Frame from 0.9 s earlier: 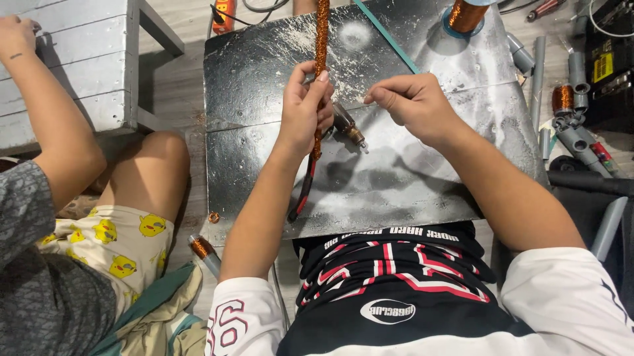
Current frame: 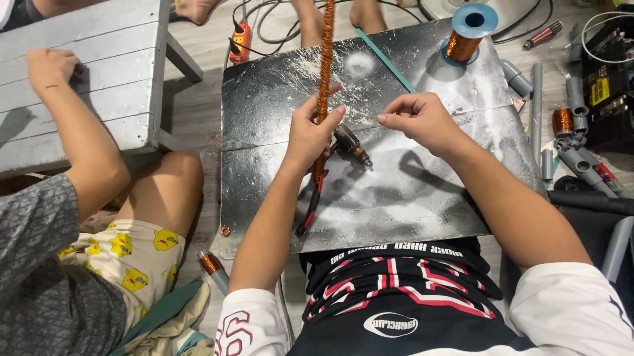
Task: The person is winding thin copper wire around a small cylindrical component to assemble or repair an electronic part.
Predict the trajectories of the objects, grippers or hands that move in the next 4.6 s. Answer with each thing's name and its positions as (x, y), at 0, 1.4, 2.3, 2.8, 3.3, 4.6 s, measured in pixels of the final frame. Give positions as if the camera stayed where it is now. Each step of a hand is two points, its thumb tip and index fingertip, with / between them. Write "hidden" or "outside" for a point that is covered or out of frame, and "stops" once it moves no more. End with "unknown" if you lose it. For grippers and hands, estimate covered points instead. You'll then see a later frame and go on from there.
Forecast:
long rod wrapped in copper wire: (324, 87) (310, 91) (313, 86) (310, 84) (311, 95) (283, 95)
left hand: (340, 109)/(338, 90) (319, 97)/(314, 98) (316, 92)/(315, 96) (306, 90)/(316, 77) (304, 89)/(323, 89) (289, 90)/(287, 75)
right hand: (382, 119)/(383, 117) (397, 90)/(404, 97) (398, 91)/(412, 99) (400, 97)/(407, 98) (402, 93)/(409, 95) (408, 104)/(405, 102)

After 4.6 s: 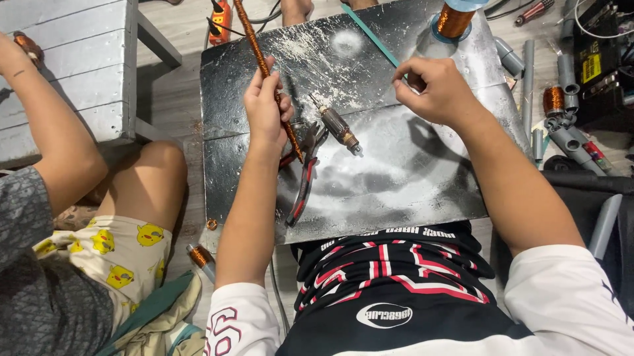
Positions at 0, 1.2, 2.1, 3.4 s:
long rod wrapped in copper wire: (267, 79) (290, 101) (286, 105) (286, 105)
left hand: (274, 74)/(272, 57) (290, 106)/(287, 87) (348, 108)/(350, 89) (353, 124)/(356, 120)
right hand: (400, 87)/(397, 84) (394, 92)/(391, 86) (369, 106)/(362, 101) (364, 113)/(361, 110)

